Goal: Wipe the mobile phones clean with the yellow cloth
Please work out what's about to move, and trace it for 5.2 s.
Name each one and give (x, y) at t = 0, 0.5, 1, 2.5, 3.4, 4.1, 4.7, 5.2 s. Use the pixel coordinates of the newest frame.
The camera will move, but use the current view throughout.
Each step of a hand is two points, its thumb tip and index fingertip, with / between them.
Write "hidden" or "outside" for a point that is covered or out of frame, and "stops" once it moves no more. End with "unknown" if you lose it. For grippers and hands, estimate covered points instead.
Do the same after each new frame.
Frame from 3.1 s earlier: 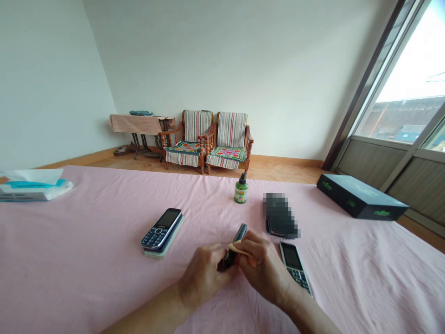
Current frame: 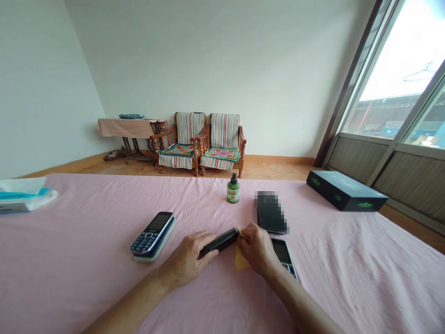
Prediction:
yellow cloth: (241, 254) (230, 235) (241, 251) (240, 248) (239, 251) (216, 247) (215, 251) (237, 247)
left hand: (217, 250)/(225, 246) (216, 251)/(224, 247) (218, 251)/(226, 245) (221, 241)/(219, 248) (225, 255)/(234, 240) (222, 256)/(228, 250) (219, 260)/(229, 251) (218, 254)/(225, 255)
right hand: (245, 237)/(242, 248) (235, 244)/(223, 241) (245, 237)/(242, 248) (243, 231)/(240, 243) (239, 228)/(237, 238) (227, 256)/(213, 256) (228, 260)/(214, 260) (242, 236)/(233, 232)

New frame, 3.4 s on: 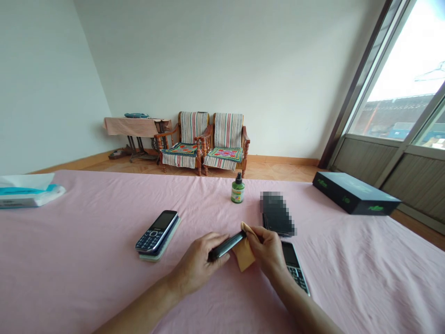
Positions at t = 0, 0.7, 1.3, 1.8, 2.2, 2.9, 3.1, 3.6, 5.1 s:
yellow cloth: (245, 251) (222, 247) (221, 251) (243, 248) (240, 248) (246, 243) (244, 243) (231, 240) (240, 238)
left hand: (231, 255)/(239, 240) (227, 256)/(233, 251) (224, 261)/(235, 251) (223, 255)/(230, 256) (222, 254)/(230, 255) (223, 268)/(229, 259) (224, 273)/(233, 260) (225, 270)/(231, 261) (225, 268)/(225, 270)
right hand: (244, 228)/(242, 238) (232, 257)/(218, 256) (233, 261)/(219, 261) (247, 237)/(238, 232) (245, 237)/(234, 238) (250, 230)/(241, 225) (247, 231)/(237, 223) (238, 242)/(224, 245) (248, 242)/(234, 239)

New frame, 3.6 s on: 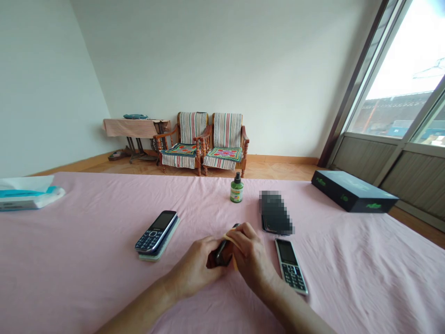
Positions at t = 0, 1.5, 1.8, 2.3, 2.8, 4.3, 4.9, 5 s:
black mobile phone: (225, 248) (230, 250) (229, 239) (221, 242) (219, 242) (222, 245) (227, 250) (226, 249)
yellow cloth: (229, 239) (238, 237) (245, 245) (234, 255) (231, 236) (232, 238) (235, 248) (230, 253)
left hand: (223, 269)/(230, 259) (224, 267)/(223, 268) (222, 245)/(225, 248) (223, 244)/(231, 231) (222, 243)/(227, 236) (226, 248)/(230, 240) (222, 276)/(232, 250) (226, 279)/(230, 239)
right hand: (236, 241)/(222, 244) (246, 241)/(233, 239) (249, 234)/(240, 232) (238, 241)/(230, 241) (238, 250)/(225, 234) (239, 249)/(225, 245) (245, 254)/(231, 258) (245, 262)/(230, 268)

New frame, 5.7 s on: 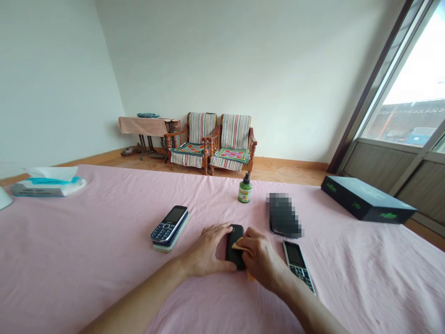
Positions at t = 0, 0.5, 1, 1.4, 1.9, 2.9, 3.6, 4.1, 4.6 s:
yellow cloth: (238, 245) (240, 233) (234, 239) (231, 232) (239, 230) (230, 233) (230, 233) (235, 230) (229, 232)
left hand: (235, 273)/(237, 230) (235, 273)/(237, 230) (235, 271)/(230, 217) (233, 275)/(234, 220) (235, 279)/(233, 220) (233, 280)/(229, 214) stops
right hand: (250, 253)/(239, 259) (247, 237)/(236, 243) (244, 239)/(232, 248) (238, 234)/(227, 239) (243, 232)/(234, 234) (236, 236)/(223, 237) (235, 236)/(224, 239) (238, 232)/(231, 238) (236, 235)/(227, 240)

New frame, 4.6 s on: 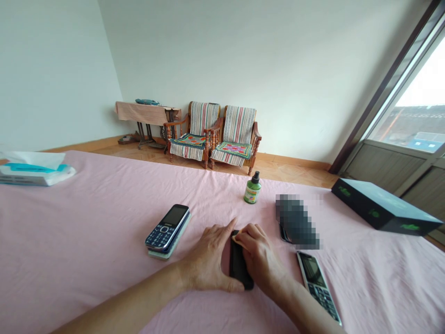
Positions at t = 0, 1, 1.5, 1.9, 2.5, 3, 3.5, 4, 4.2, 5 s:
yellow cloth: (237, 239) (238, 239) (238, 240) (240, 239) (243, 238) (242, 238) (239, 248) (236, 238) (236, 260) (241, 248)
left hand: (242, 292)/(238, 221) (241, 295)/(238, 221) (242, 294)/(238, 222) (242, 294)/(239, 222) (242, 293)/(238, 221) (240, 298)/(238, 220) stops
right hand: (244, 243)/(234, 249) (245, 242)/(234, 246) (246, 243)/(233, 244) (247, 243)/(234, 244) (251, 243)/(238, 245) (251, 248)/(234, 246) (255, 271)/(233, 269) (246, 251)/(231, 255) (247, 275)/(229, 282) (257, 268)/(233, 258)

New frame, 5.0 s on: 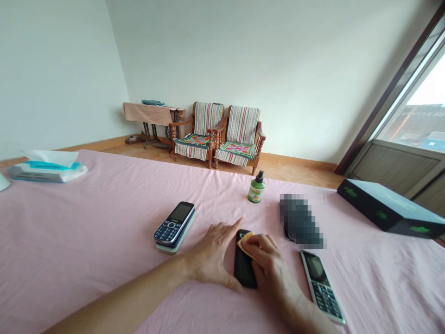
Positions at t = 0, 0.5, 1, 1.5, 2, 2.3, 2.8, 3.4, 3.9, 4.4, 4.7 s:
yellow cloth: (245, 244) (244, 247) (237, 260) (256, 245) (246, 258) (253, 248) (251, 243) (249, 249) (250, 238) (246, 239) (244, 239)
right hand: (260, 264)/(236, 253) (260, 270)/(236, 265) (250, 268)/(232, 276) (263, 252)/(252, 255) (261, 269)/(242, 268) (264, 263)/(246, 261) (263, 261)/(243, 255) (260, 264)/(245, 262) (262, 254)/(244, 247) (258, 256)/(239, 251) (257, 259)/(237, 251)

